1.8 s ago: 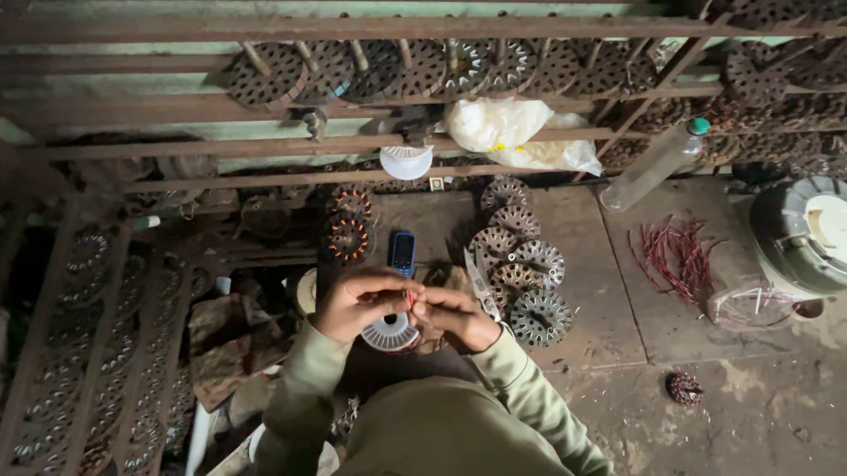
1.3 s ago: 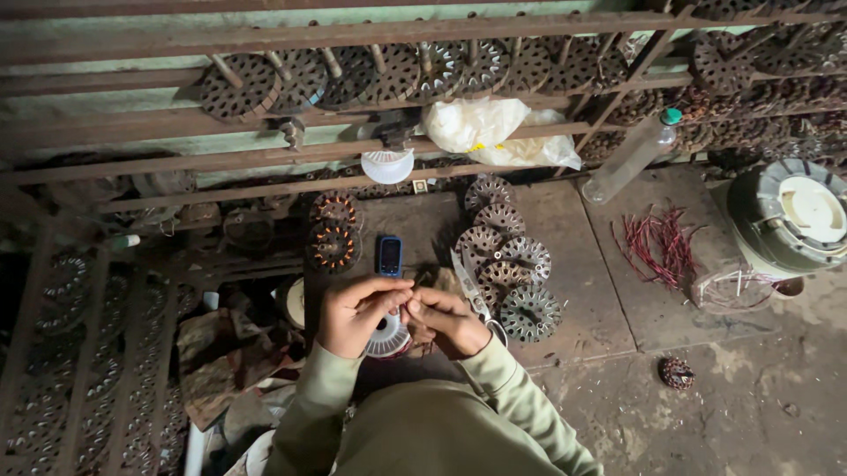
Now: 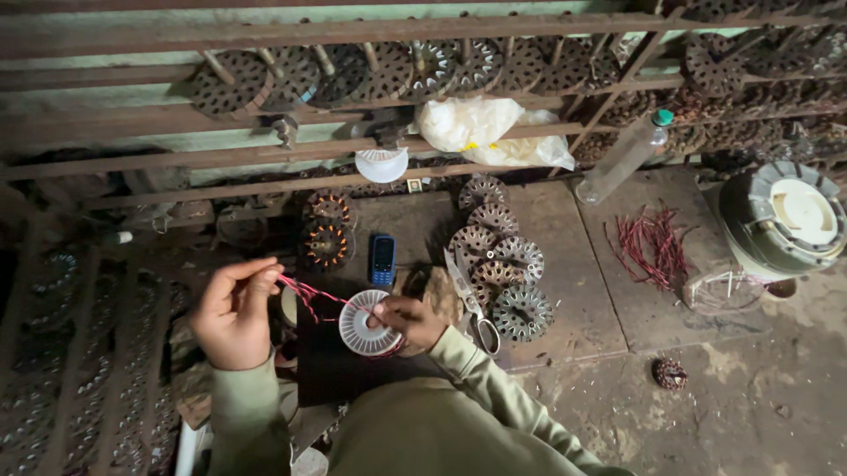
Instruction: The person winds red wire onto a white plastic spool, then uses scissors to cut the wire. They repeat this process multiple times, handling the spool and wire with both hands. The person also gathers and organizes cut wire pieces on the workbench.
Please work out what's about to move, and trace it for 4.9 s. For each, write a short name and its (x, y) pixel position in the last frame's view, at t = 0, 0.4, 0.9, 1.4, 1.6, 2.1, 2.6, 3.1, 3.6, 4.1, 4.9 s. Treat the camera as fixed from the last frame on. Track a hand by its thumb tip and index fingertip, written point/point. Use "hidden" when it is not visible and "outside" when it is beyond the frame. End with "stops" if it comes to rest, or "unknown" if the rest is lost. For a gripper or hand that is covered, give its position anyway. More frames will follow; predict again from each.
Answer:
large metal scissors: (470, 301) (470, 301) (470, 301) (470, 301) (470, 301) (470, 301) (469, 300) (471, 320) (440, 330) (415, 326) (414, 333)
small bundle of red wire: (307, 291) (335, 275) (322, 270) (310, 296) (360, 331) (396, 353) (369, 339) (375, 300) (381, 291) (382, 305) (389, 309)
left hand: (272, 268)/(270, 260) (302, 258)/(302, 248) (260, 245)/(253, 237) (258, 268)/(242, 256) (363, 324)/(348, 294) (394, 367)/(401, 361) (360, 348)/(358, 345) (370, 312)/(368, 307) (379, 299)/(376, 290) (379, 309)/(377, 299) (383, 314)/(391, 324)
right hand: (379, 306)/(375, 312) (365, 284)/(355, 304) (380, 283)/(377, 304) (376, 305)/(378, 318) (384, 329)/(378, 332) (404, 361)/(393, 351) (456, 336)/(482, 317) (464, 340)/(465, 342) (460, 340)/(448, 352) (433, 362)/(420, 347) (424, 382)/(427, 370)

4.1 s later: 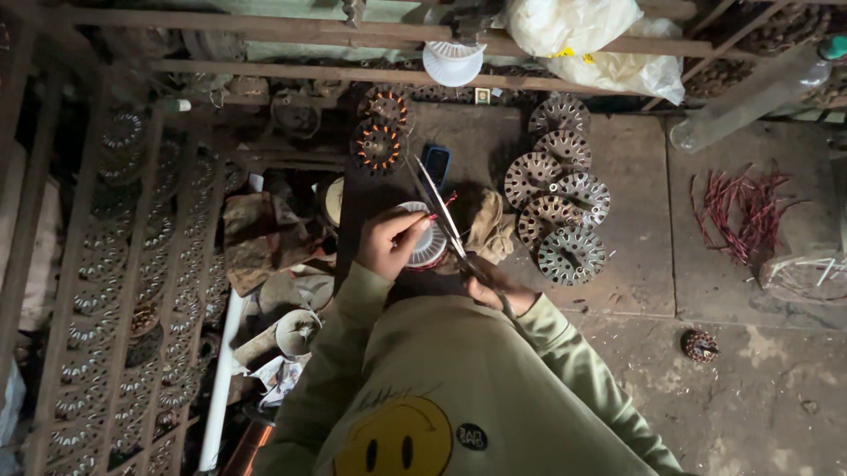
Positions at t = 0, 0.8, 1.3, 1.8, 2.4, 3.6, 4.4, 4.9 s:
large metal scissors: (458, 247) (458, 252) (482, 244) (500, 235) (445, 210) stops
small bundle of red wire: (430, 219) (435, 225) (419, 229) (446, 211) (489, 198) hidden hidden hidden
left hand: (426, 223)/(426, 212) (429, 229)/(434, 241) (404, 194)/(416, 198) (433, 170)/(439, 165) (487, 160)/(501, 159) outside (400, 207)/(368, 192) (416, 225)/(384, 213)
right hand: (468, 286)/(458, 269) (457, 303)/(462, 292) (478, 284)/(475, 279) (488, 263)/(510, 257) (494, 214)/(486, 219) (701, 260)/(740, 258) (646, 236)/(647, 235) (456, 234)/(471, 199)

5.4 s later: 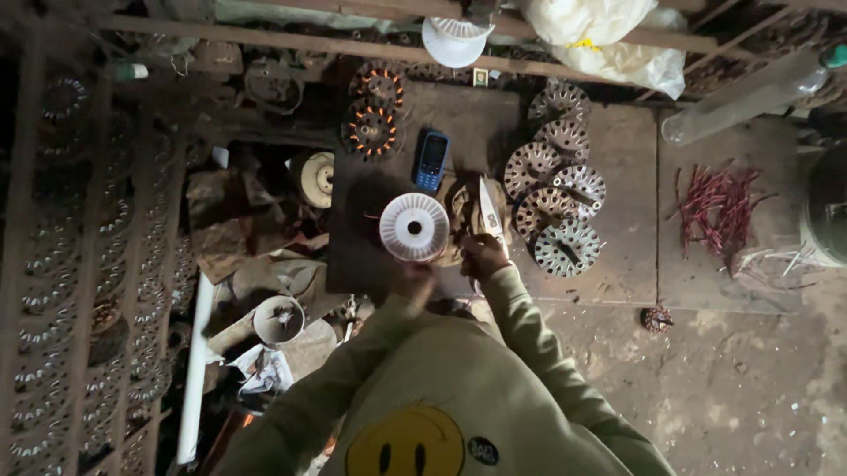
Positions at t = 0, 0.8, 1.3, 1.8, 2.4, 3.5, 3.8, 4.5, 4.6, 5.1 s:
left hand: (451, 259)/(434, 247) (367, 165)/(356, 159) (384, 193)/(380, 190) (308, 237)/(310, 242) (396, 197)/(392, 196) (396, 221)/(393, 220) (399, 278)/(396, 277) (364, 222)/(385, 211) (369, 248)/(388, 240) (431, 253)/(427, 246)
right hand: (456, 230)/(456, 232) (422, 197)/(424, 193) (436, 220)/(441, 207) (416, 189)/(414, 191) (445, 260)/(433, 257) (441, 237)/(434, 240) (438, 204)/(436, 202) (446, 243)/(438, 230) (443, 234)/(435, 220) (448, 242)/(440, 235)

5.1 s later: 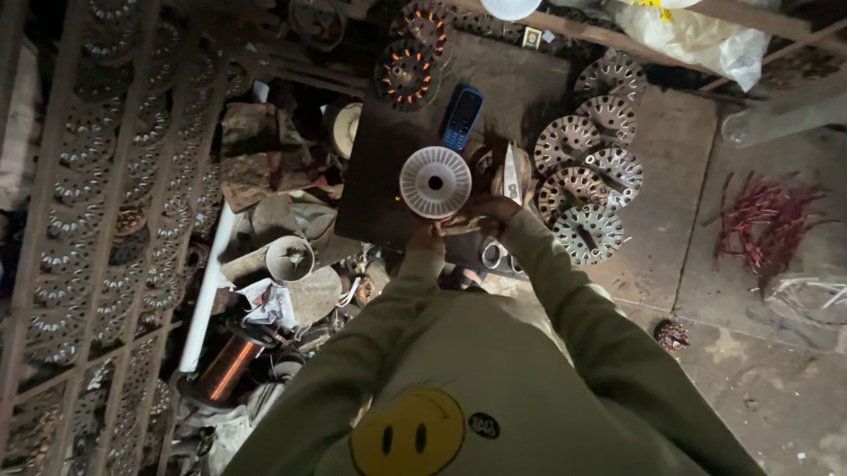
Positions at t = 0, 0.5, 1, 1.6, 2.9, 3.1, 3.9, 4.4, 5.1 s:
left hand: (443, 212)/(440, 205) (355, 199)/(351, 193) (275, 116)/(265, 112) (318, 145)/(306, 139) (436, 212)/(431, 211) (442, 213)/(439, 215) (475, 213)/(470, 210) (480, 216)/(475, 206) (474, 218)/(460, 199)
right hand: (462, 202)/(456, 195) (483, 150)/(484, 152) (469, 131)/(488, 123) (479, 144)/(481, 154) (436, 252)/(427, 223) (453, 248)/(435, 231) (440, 219)/(435, 207) (442, 211)/(432, 207) (431, 217)/(441, 194)

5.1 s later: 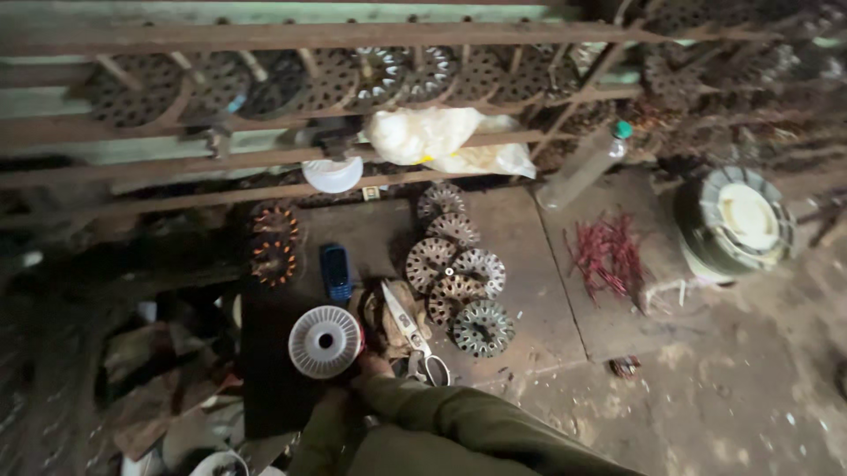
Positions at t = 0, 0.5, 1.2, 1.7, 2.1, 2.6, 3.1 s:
white plastic spool of red wire: (326, 341) (326, 341) (328, 339) (330, 341) (277, 342) (166, 209) (180, 170)
left hand: (376, 364)/(360, 348) (333, 368)/(293, 339) (349, 358)/(336, 303) (337, 328)/(284, 299) (277, 325)/(247, 303) (148, 169)/(128, 169) (166, 163)/(148, 155)
right hand: (339, 378)/(342, 351) (331, 380)/(350, 340) (284, 370)/(285, 356) (322, 395)/(334, 379) (402, 395)/(400, 396) (400, 372)/(396, 379) (413, 422)/(407, 428)

